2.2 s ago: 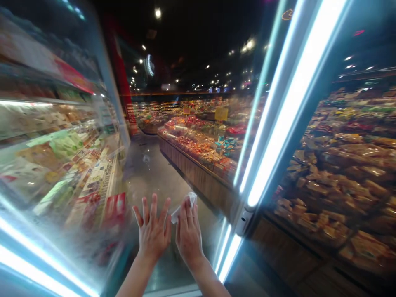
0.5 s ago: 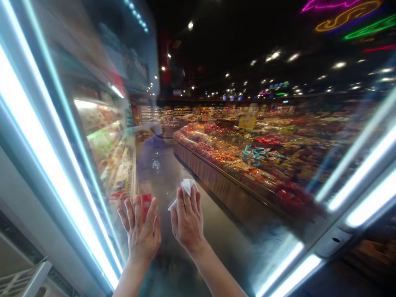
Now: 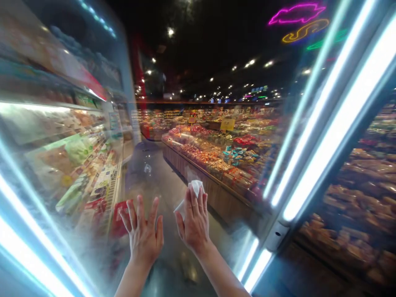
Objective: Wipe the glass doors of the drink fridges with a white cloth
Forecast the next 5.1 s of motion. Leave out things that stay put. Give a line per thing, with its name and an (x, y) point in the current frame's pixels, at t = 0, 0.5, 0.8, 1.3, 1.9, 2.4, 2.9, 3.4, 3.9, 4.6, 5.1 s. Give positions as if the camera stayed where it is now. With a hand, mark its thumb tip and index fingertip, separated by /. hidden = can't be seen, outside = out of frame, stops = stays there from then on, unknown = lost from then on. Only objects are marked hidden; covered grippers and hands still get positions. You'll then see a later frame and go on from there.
white cloth: (194, 191) (219, 192) (231, 178) (174, 192) (143, 130) (130, 126) (102, 157) (166, 101) (214, 135) (227, 174) (211, 186)
left hand: (158, 216)/(155, 200) (184, 209)/(187, 194) (178, 202)/(184, 186) (149, 197)/(146, 179) (107, 181)/(94, 161) (105, 180)/(92, 158) (93, 175)/(72, 152) (110, 173)/(92, 150) (166, 169)/(163, 144) (196, 197)/(209, 181) (165, 201)/(170, 185)
right hand: (178, 213)/(187, 196) (206, 204)/(215, 192) (209, 199)/(226, 182) (171, 206)/(177, 185) (132, 172)/(126, 144) (118, 163)/(118, 124) (101, 181)/(98, 143) (144, 151)/(151, 109) (203, 159)/(220, 122) (214, 194)/(226, 172) (202, 201)/(208, 181)

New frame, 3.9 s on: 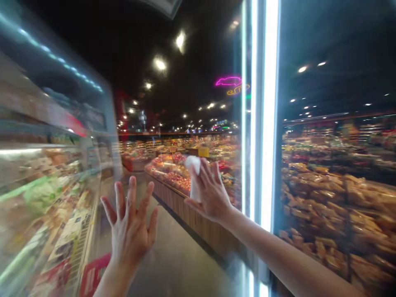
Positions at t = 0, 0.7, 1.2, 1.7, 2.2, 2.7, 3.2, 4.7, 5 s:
white cloth: (193, 171) (211, 205) (199, 220) (203, 204) (105, 260) (178, 225) (211, 243) (197, 191) (189, 169)
left hand: (153, 209)/(150, 185) (186, 235)/(195, 215) (154, 248)/(159, 226) (105, 262)/(100, 241) (89, 274)/(81, 253) (86, 281)/(77, 259) (147, 275)/(146, 254) (151, 224)/(154, 201) (128, 223)/(125, 199)
right hand: (187, 193)/(195, 161) (203, 228)/(209, 202) (193, 239)/(196, 214) (182, 237)/(183, 216) (115, 272)/(116, 240) (160, 256)/(165, 234) (197, 263)/(202, 243) (197, 209)/(194, 190) (183, 196)/(182, 172)

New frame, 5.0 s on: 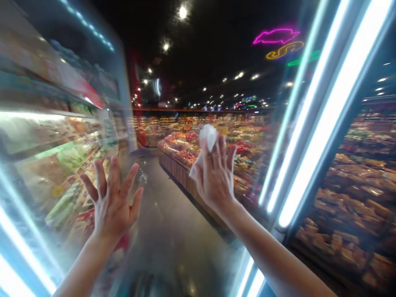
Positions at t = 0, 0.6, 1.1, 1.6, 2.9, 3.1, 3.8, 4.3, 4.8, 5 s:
white cloth: (206, 142) (110, 168) (101, 126) (124, 141) (239, 160) (220, 178) (178, 209) (151, 187) (139, 221) (148, 197)
left hand: (140, 188)/(136, 165) (106, 194)/(93, 173) (87, 202)/(62, 181) (112, 177)/(100, 148) (191, 191)/(204, 168) (173, 205)/(180, 186) (134, 223)/(130, 207) (117, 226)/(110, 210) (113, 232)/(103, 217) (121, 233)/(113, 216)
right hand: (195, 170)/(198, 145) (122, 180)/(109, 158) (102, 164)/(88, 136) (138, 154)/(129, 127) (219, 181)/(230, 161) (209, 194)/(215, 175) (178, 219)/(180, 203) (145, 214)/(142, 196) (139, 227)/(132, 210) (143, 222)/(140, 204)

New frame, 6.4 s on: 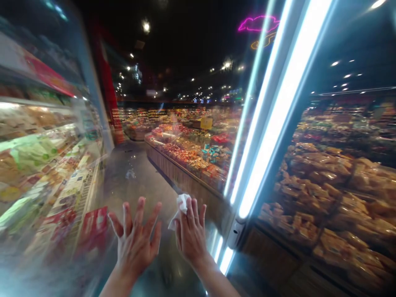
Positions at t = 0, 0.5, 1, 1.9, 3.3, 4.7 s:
white cloth: (181, 205) (183, 180) (134, 188) (89, 249) (214, 225) (126, 240)
left hand: (158, 222)/(158, 205) (136, 219)/(133, 202) (85, 230)/(66, 215) (51, 257)/(23, 242) (175, 249)/(179, 233) (94, 255)/(81, 241)
right hand: (184, 208)/(186, 193) (171, 203)/(174, 184) (125, 211)/(119, 193) (96, 248)/(86, 241) (200, 238)/(211, 226) (121, 251)/(119, 236)

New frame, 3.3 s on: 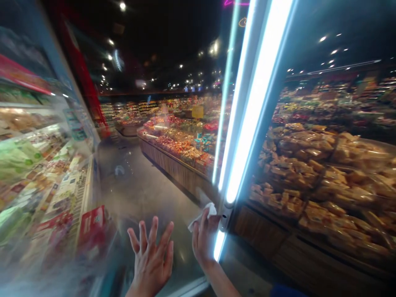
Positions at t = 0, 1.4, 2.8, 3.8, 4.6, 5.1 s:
white cloth: (207, 213) (120, 238) (124, 175) (117, 126) outside outside
left hand: (169, 241)/(170, 226) (88, 258)/(69, 247) (94, 187)/(78, 165) (83, 160)/(53, 123) outside outside
right hand: (195, 227)/(205, 215) (116, 250)/(112, 236) (128, 192)/(127, 164) (117, 165)/(116, 123) (4, 197)/outside outside

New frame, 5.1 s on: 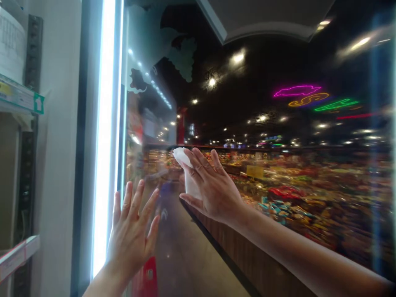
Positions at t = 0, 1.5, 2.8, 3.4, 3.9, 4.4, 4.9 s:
white cloth: (185, 164) (323, 212) (258, 239) (186, 251) (264, 261) (322, 288) (345, 296)
left hand: (154, 216)/(159, 191) (273, 223)/(290, 195) (197, 263)/(202, 234) (169, 262)/(168, 238) (190, 268)/(190, 245) (251, 285)/(262, 257) (271, 296)/(286, 269)
right hand: (175, 205)/(176, 170) (317, 234)/(341, 200) (245, 259)/(258, 231) (189, 272)/(190, 251) (245, 286)/(252, 258) outside/(322, 283) outside/(350, 292)

